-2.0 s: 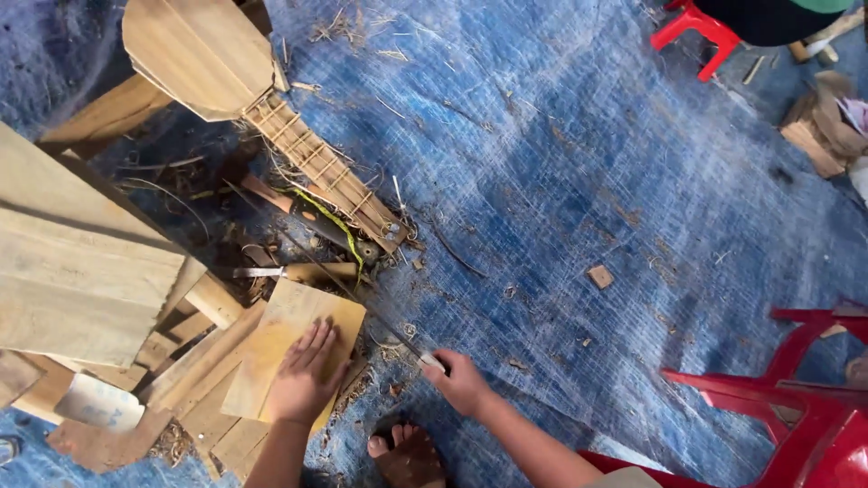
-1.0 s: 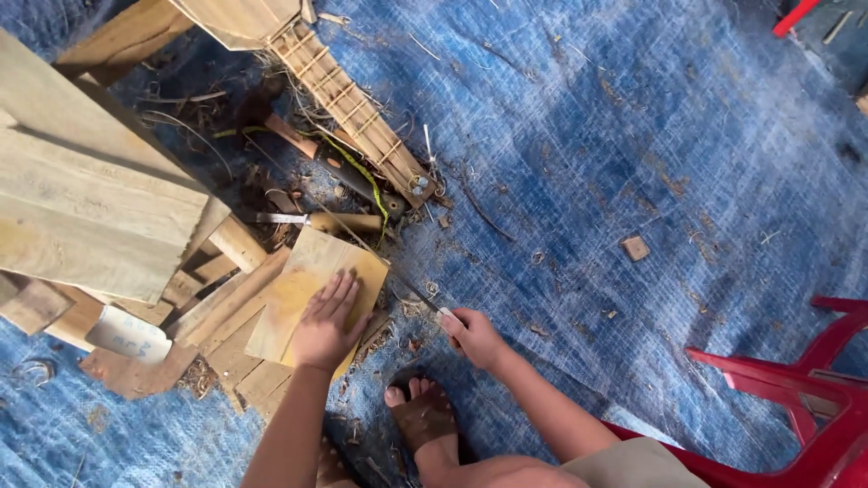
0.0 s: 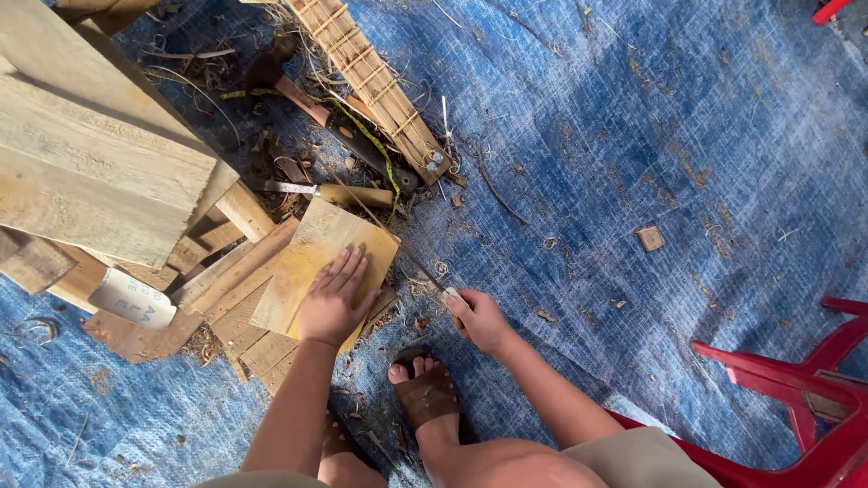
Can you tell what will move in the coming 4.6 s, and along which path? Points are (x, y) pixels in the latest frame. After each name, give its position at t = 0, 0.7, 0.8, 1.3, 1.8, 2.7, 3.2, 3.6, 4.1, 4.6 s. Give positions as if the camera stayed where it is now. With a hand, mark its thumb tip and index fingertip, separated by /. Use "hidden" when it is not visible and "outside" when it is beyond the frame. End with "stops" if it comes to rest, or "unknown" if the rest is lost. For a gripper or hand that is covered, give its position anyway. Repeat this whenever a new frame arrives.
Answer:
hand saw with black handle: (414, 260) (409, 262) (412, 267) (416, 258) (424, 273) (428, 282) (425, 274) (409, 258) (417, 264) (413, 211)
right hand: (451, 296)/(452, 317) (442, 290)/(443, 313) (445, 297)/(448, 321) (452, 295)/(454, 322) (462, 314)/(466, 341) (469, 327)/(469, 343) (472, 311)/(472, 340) (451, 293)/(458, 322) (451, 298)/(451, 315) (460, 278)/(472, 268)

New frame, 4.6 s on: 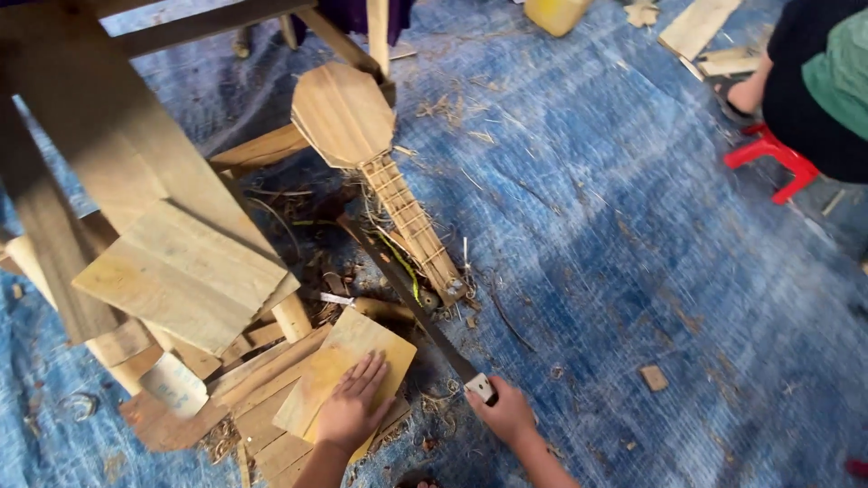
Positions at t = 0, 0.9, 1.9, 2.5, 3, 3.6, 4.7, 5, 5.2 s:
hand saw with black handle: (431, 327) (431, 322) (420, 358) (416, 361) (414, 366) (432, 381) (444, 382) (438, 372) (425, 367)
right hand: (472, 395)/(484, 387) (464, 401)/(489, 381) (445, 390)/(443, 414) (442, 390)/(442, 413) (441, 399)/(437, 414) (458, 418)/(457, 433) (473, 428)/(477, 456) (464, 412)/(467, 441) (450, 403)/(454, 432)

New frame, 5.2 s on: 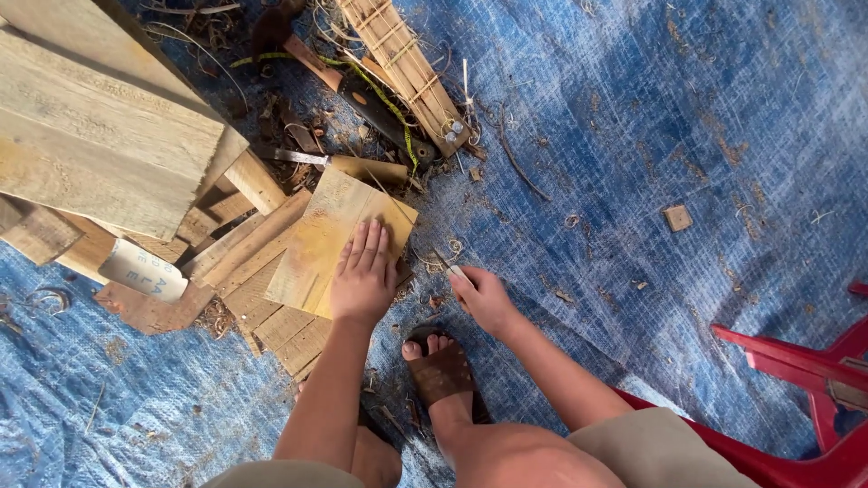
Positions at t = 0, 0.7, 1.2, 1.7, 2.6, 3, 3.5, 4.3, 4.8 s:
hand saw with black handle: (422, 233) (425, 239) (434, 241) (434, 241) (435, 241) (429, 238) (434, 239) stops
left hand: (392, 258)/(386, 225) (394, 259)/(387, 226) (397, 259)/(392, 226) (397, 257)/(393, 225) (399, 256)/(394, 226) (393, 255)/(386, 223) (399, 272)/(377, 219) stops
right hand: (452, 270)/(457, 298) (456, 278)/(454, 298) (463, 281)/(472, 309) (466, 276)/(473, 306) (468, 274)/(472, 310) (463, 275)/(465, 305) (471, 270)/(471, 299) (468, 278)/(468, 305) (469, 284)/(468, 310)

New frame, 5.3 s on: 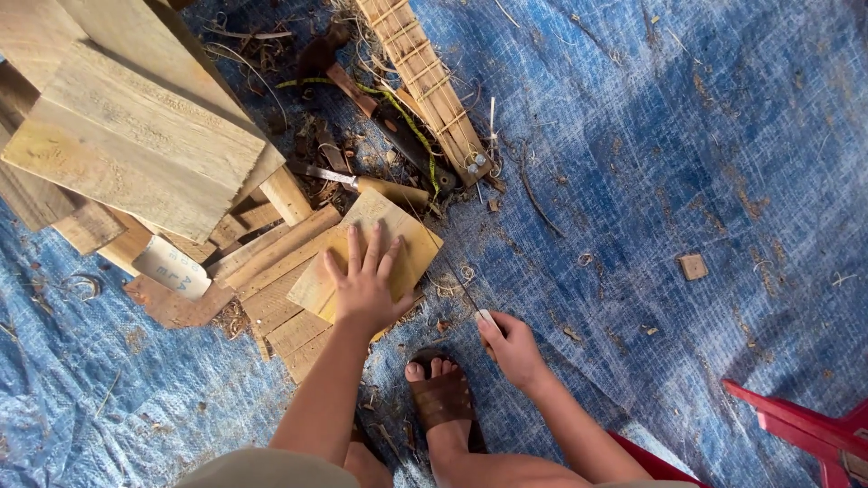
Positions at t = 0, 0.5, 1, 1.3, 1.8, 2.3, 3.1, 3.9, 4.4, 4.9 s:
hand saw with black handle: (452, 271) (456, 272) (457, 274) (459, 275) (464, 286) (472, 294) (467, 289) stops
right hand: (483, 316)/(474, 334) (485, 317)/(475, 326) (483, 315)/(475, 334) (487, 317)/(484, 345) (493, 327)/(491, 355) (501, 341)/(496, 367) (494, 331)/(486, 352) (497, 345)/(489, 344) (495, 336)/(494, 364) (497, 333)/(496, 363)

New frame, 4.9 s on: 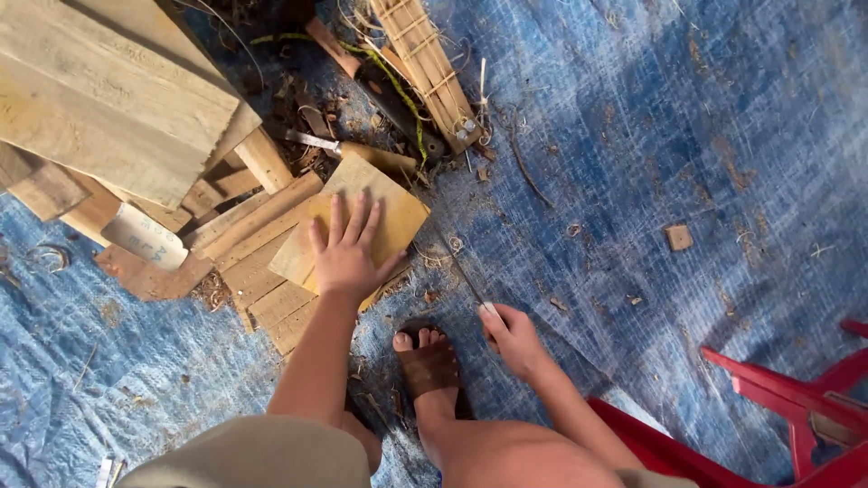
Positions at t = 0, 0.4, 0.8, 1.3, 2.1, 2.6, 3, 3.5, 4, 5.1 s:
hand saw with black handle: (456, 262) (460, 258) (446, 250) (448, 254) (444, 252) (443, 239) (447, 248) stops
right hand: (485, 306)/(484, 336) (489, 303)/(480, 317) (476, 293)/(467, 300) (473, 293)/(474, 323) (473, 291)/(471, 320) (466, 279)/(461, 307) (470, 288)/(468, 316) (480, 283)/(480, 315) (477, 282)/(481, 316) (483, 286)/(479, 318)

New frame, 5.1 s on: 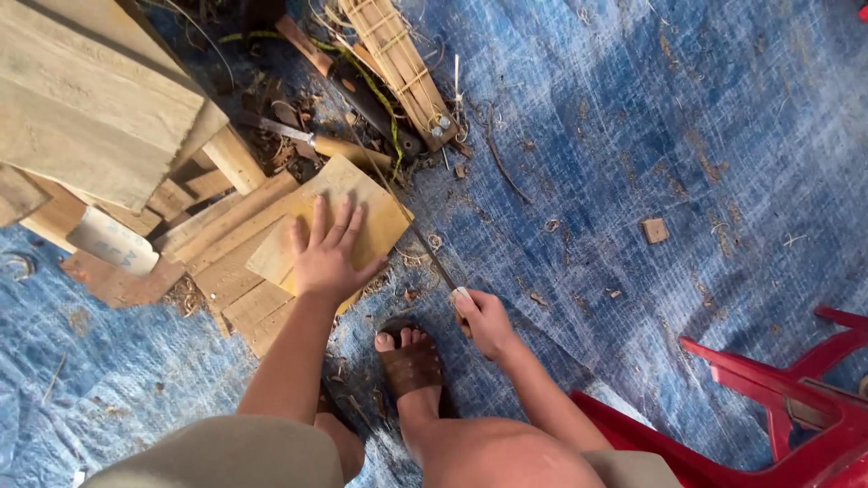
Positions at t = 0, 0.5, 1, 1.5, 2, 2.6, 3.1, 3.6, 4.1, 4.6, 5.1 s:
hand saw with black handle: (429, 249) (416, 225) (415, 226) (427, 221) (420, 226) (416, 226) (415, 225) (412, 217) (410, 215) (426, 238) (417, 230)
right hand: (459, 288)/(457, 320) (461, 277)/(451, 301) (463, 283)/(449, 299) (473, 276)/(463, 291) (454, 267)/(454, 297) (453, 271)/(446, 297) (451, 272)/(446, 301) (453, 263)/(444, 296) (443, 260)/(439, 301) (455, 277)/(453, 303) (449, 277)/(445, 303)

